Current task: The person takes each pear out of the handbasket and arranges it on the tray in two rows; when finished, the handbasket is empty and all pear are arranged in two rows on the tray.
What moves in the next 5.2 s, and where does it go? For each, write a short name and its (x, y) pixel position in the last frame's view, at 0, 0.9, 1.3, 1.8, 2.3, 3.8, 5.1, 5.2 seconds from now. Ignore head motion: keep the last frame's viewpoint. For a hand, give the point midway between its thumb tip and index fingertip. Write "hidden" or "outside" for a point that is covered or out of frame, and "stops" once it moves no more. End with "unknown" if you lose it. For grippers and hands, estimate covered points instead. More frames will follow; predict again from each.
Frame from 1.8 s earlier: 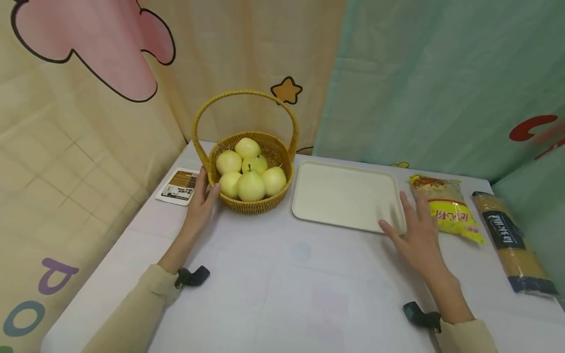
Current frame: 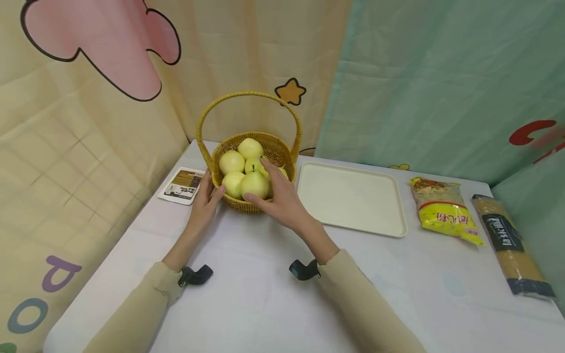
pale yellow-green pear: (254, 185) (254, 185) (253, 185) (254, 185) (257, 177) (313, 177) (308, 172) (308, 172)
right hand: (251, 176) (246, 183) (245, 183) (245, 182) (249, 173) (311, 168) (310, 157) (307, 157)

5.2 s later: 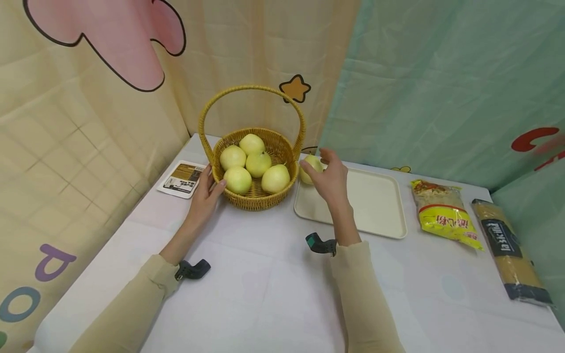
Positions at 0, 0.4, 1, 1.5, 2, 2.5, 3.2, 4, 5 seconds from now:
pale yellow-green pear: (237, 179) (237, 179) (237, 179) (237, 179) (237, 179) (236, 179) (235, 179) (235, 181) (250, 169)
right hand: (309, 155) (281, 158) (252, 170) (240, 173) (234, 169) (232, 171) (231, 172) (229, 175) (244, 163)

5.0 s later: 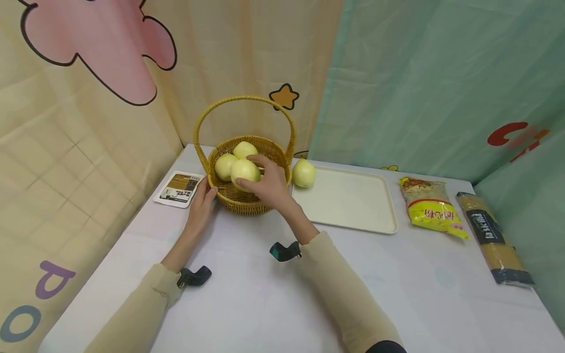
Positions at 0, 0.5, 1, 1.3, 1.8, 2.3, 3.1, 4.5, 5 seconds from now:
pale yellow-green pear: (245, 175) (266, 173) (295, 160) (308, 158) (331, 163) (337, 172) stops
right hand: (239, 169) (261, 168) (292, 154) (307, 151) (330, 156) (336, 167) (339, 168) (329, 147) (304, 145)

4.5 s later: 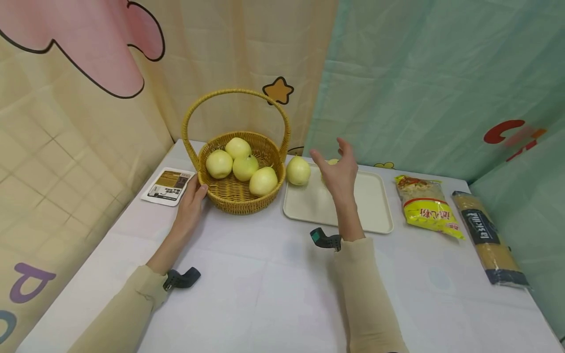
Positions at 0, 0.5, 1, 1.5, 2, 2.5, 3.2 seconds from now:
right hand: (324, 144) (298, 142) (277, 149) (254, 158) (240, 150) (239, 152) (238, 161)

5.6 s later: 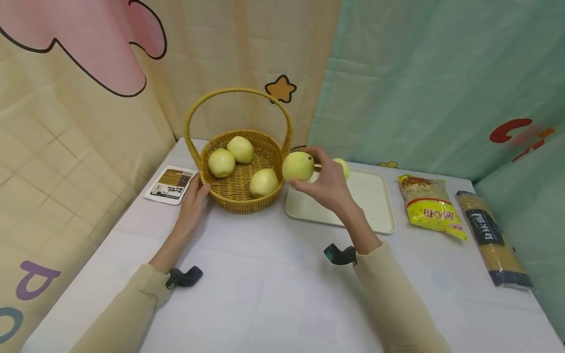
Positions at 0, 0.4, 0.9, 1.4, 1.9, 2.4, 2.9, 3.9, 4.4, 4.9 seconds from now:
pale yellow-green pear: (298, 168) (333, 168) (370, 164) (384, 175) (376, 185) (373, 177) (378, 177) stops
right hand: (295, 167) (331, 167) (370, 160) (386, 170) (378, 178) (374, 172) (381, 171) (371, 152) (326, 163) (303, 172)

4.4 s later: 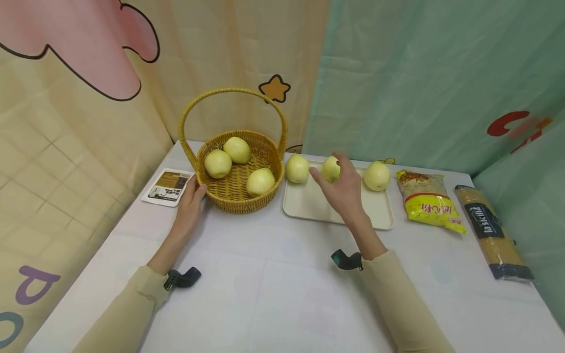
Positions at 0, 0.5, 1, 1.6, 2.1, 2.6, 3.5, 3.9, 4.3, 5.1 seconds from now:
right hand: (321, 161) (299, 170) (267, 169) (226, 160) (214, 155) (209, 159) (209, 160) (209, 165) (209, 168) (220, 156)

